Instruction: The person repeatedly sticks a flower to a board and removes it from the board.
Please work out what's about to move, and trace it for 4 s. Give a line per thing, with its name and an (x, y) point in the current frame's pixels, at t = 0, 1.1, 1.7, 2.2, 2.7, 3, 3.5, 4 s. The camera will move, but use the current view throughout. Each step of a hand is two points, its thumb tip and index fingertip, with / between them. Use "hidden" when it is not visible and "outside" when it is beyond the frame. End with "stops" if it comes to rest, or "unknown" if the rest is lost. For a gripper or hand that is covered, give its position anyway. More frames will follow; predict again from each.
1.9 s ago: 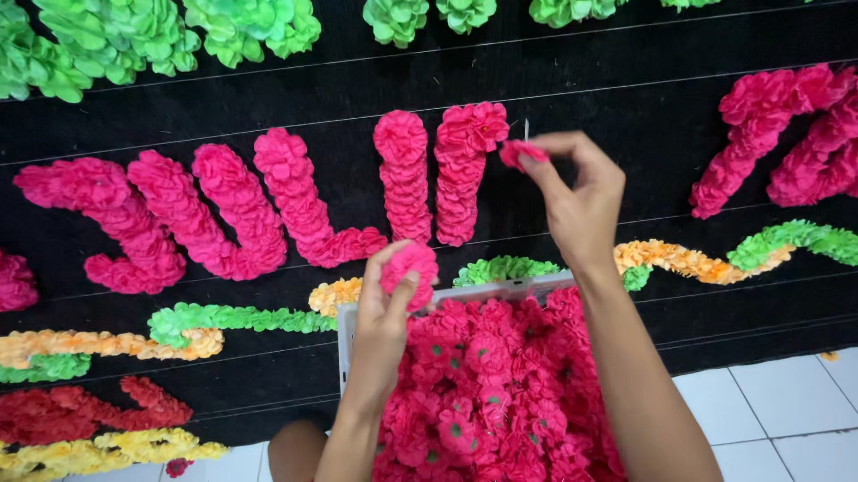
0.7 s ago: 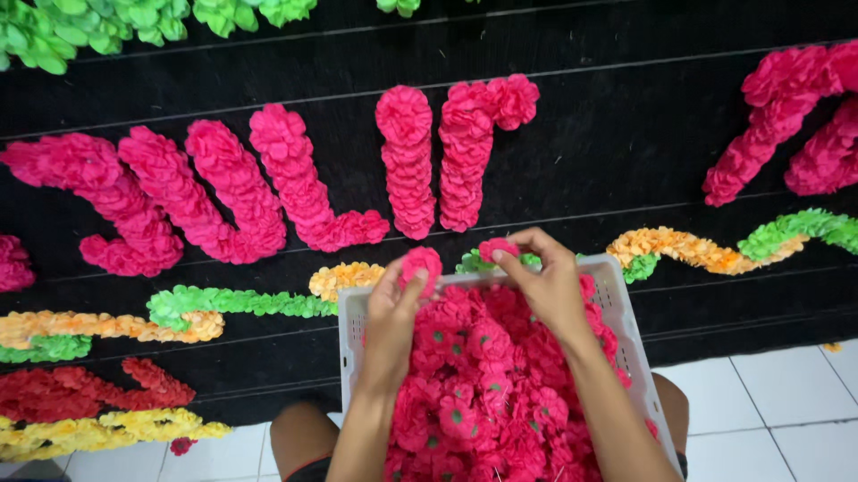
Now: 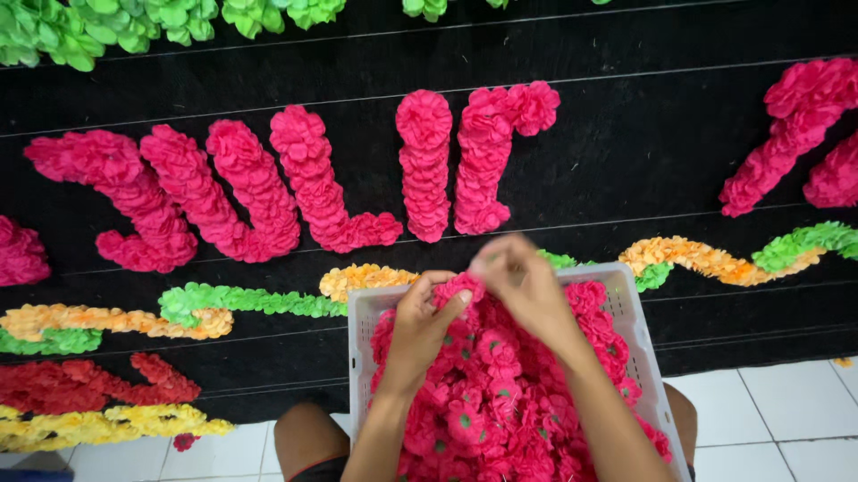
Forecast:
pink fabric flower: (460, 291) (459, 292) (463, 294) (466, 288) (511, 188) (505, 167) stops
pink fabric flower: hidden (512, 235) (506, 224) (504, 213) stops
left hand: (467, 295)/(461, 279) (461, 293)/(458, 289) (465, 295)/(462, 284) (466, 294)/(452, 285) (505, 385)/(502, 344) (508, 349)/(506, 361) (460, 290)/(477, 301) (470, 304)/(472, 299)
right hand: (481, 258)/(484, 258) (513, 236)/(515, 227) (506, 227)/(515, 219) (496, 259)/(494, 266) (506, 188)/(509, 186) (500, 169)/(513, 170) (505, 316)/(491, 280) (487, 312)/(488, 313)

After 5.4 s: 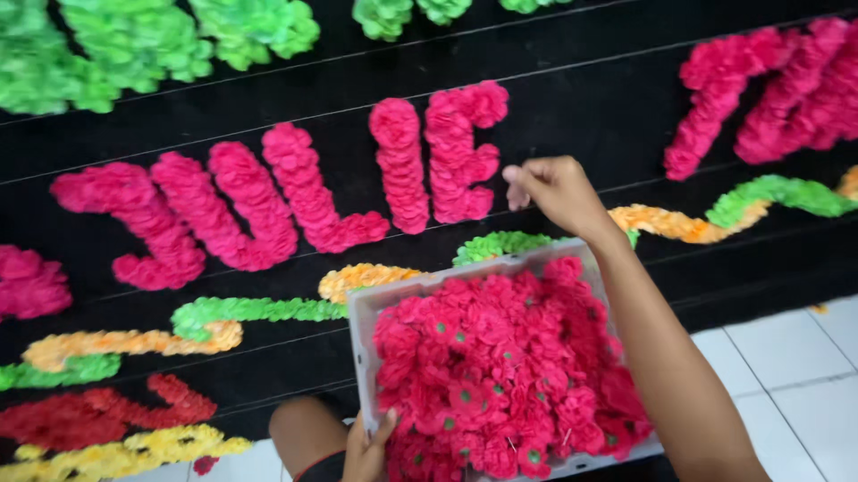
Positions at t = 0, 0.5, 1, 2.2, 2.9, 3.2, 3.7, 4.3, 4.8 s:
white plastic basket of pink flowers: (499, 368) (534, 374) (569, 380) (600, 300) stops
pink fabric flower: hidden hidden hidden hidden (549, 242) (540, 225) (527, 200) stops
right hand: (507, 178)/(516, 209) (699, 151)/(691, 157) (704, 134)/(708, 132) (583, 265)/(572, 265) (556, 242)/(552, 238) (544, 226)/(541, 225) (533, 200)/(532, 197) (538, 247)/(545, 247) (554, 234)/(560, 230)

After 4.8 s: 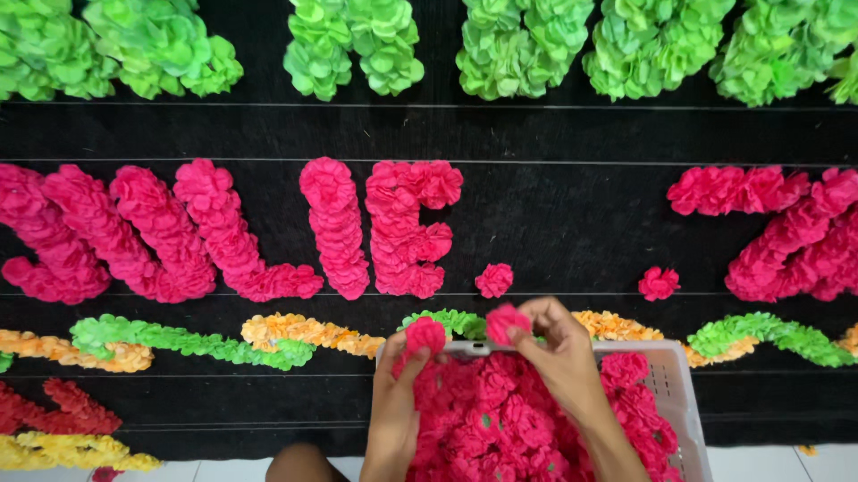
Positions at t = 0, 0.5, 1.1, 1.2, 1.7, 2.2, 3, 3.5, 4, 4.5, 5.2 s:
pink fabric flower: (507, 324) (497, 288) (526, 313) (521, 310) (503, 283) stops
left hand: (428, 347)/(424, 335) (459, 362)/(453, 351) (495, 293)/(483, 278) (493, 302)/(487, 291) (453, 338)/(459, 342) (481, 344)/(484, 337) (488, 343)/(468, 326) (451, 348)/(449, 330) (469, 339)/(465, 323) (491, 362)/(485, 324) (474, 325)/(511, 263)
right hand: (510, 327)/(518, 324) (502, 285)/(504, 283) (524, 314)/(528, 308) (518, 309)/(522, 303) (506, 279)/(510, 280) (504, 313)/(507, 320) (488, 329)/(488, 326) (511, 276)/(512, 274) (519, 248)/(523, 251) (505, 329)/(495, 334) (533, 312)/(542, 296)

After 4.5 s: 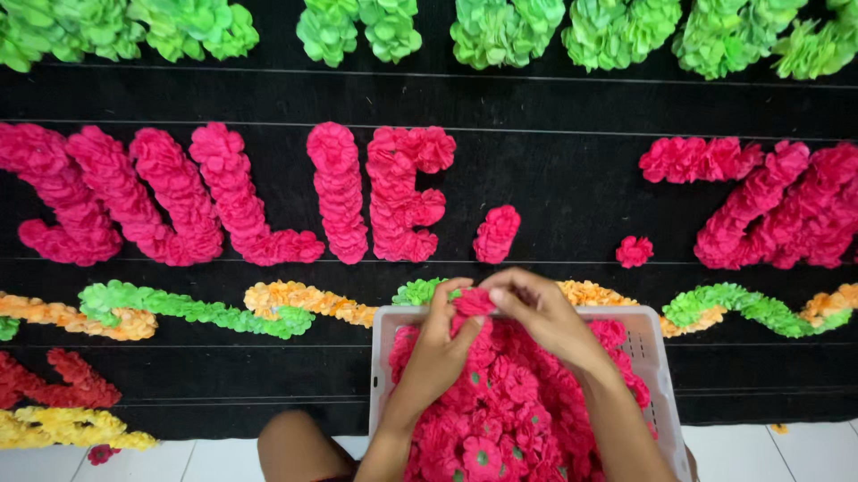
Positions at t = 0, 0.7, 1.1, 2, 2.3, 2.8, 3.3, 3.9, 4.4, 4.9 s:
left hand: (480, 319)/(475, 286) (465, 288)/(499, 230) (468, 295)/(487, 242) (441, 337)/(450, 332) (469, 338)/(478, 329) (483, 247)/(482, 223) (491, 258)/(496, 239) (488, 258)/(503, 202) (479, 262)/(497, 219) (488, 254)/(502, 210)
right hand: (493, 288)/(484, 295) (519, 275)/(527, 261) (500, 232)/(501, 225) (511, 220)/(513, 217) (504, 208)/(510, 210) (509, 188)/(512, 185) (499, 193)/(505, 191) (523, 225)/(530, 211) (506, 196)/(507, 191) (502, 184)/(507, 182)

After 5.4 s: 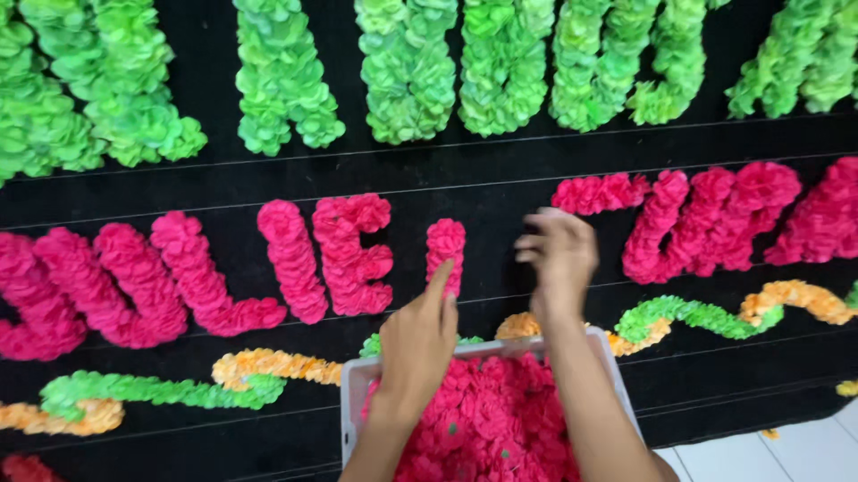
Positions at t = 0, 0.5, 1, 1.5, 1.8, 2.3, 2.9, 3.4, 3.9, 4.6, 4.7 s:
pink fabric flower: (568, 277) (568, 277) (568, 277) (568, 277) (568, 277) (568, 277) (568, 277) (568, 277) (572, 282) (486, 297) (482, 291)
strip of pink fabric flowers: (595, 193) (548, 236) (452, 299) (418, 301) (436, 307) (407, 311) (417, 317) (433, 335) (458, 369) (472, 367) (485, 371)
left hand: (449, 301)/(450, 262) (518, 313)/(495, 263) (448, 306)/(442, 293) (430, 305)/(419, 285) (443, 307)/(433, 290) (415, 299)/(415, 290) (420, 301)/(427, 295) (439, 330)/(444, 316) (461, 372)/(457, 356) (471, 375)/(465, 366) (479, 373)/(472, 370)
right hand: (538, 222)/(541, 216) (561, 239)/(573, 243) (474, 284)/(479, 286) (453, 235)/(456, 229) (449, 221)/(461, 218) (460, 275)/(467, 265) (451, 208)/(461, 208) (463, 227)/(476, 255) (573, 285)/(578, 281) (490, 299)/(491, 294) (486, 292)/(491, 290)

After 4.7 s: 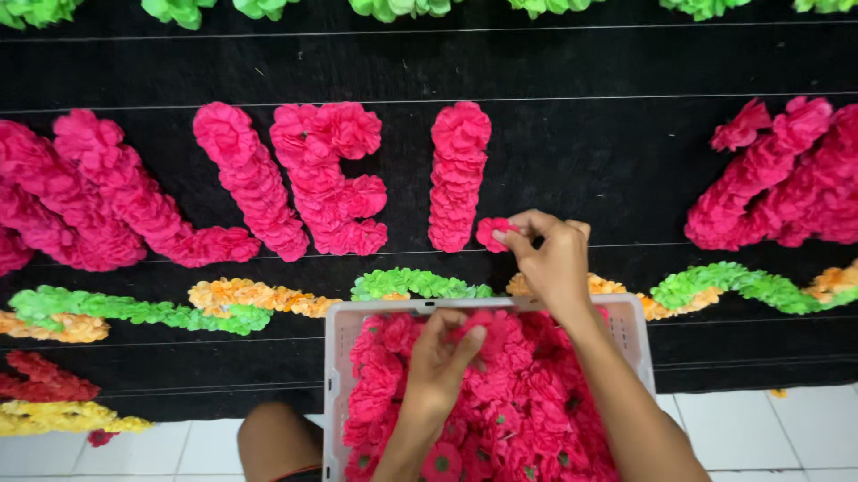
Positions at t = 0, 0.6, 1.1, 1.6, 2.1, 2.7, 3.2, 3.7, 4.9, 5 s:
strip of pink fabric flowers: (485, 331) (468, 311) (417, 292) (450, 306) (476, 284) (499, 226) (502, 205) stops
bunch of pink fabric flowers: (761, 163) (761, 163) (761, 163) (761, 163) (761, 163) (761, 163) (761, 163) (733, 210) (527, 243) (519, 230)
left hand: (479, 330)/(470, 324) (468, 324)/(457, 304) (433, 305)/(421, 281) (451, 308)/(445, 292) (471, 283)/(461, 275) (497, 280)/(497, 243) (510, 313)/(508, 266) (585, 332)/(582, 293) (501, 289)/(496, 232) (510, 291)/(507, 227)
right hand: (500, 235)/(506, 233) (492, 268)/(496, 274) (501, 275)/(505, 272) (507, 231)/(508, 230) (483, 267)/(489, 268) (510, 221)/(508, 220) (783, 167)/(785, 166) (730, 222)/(752, 233) (535, 249)/(534, 246) (526, 232)/(523, 230)

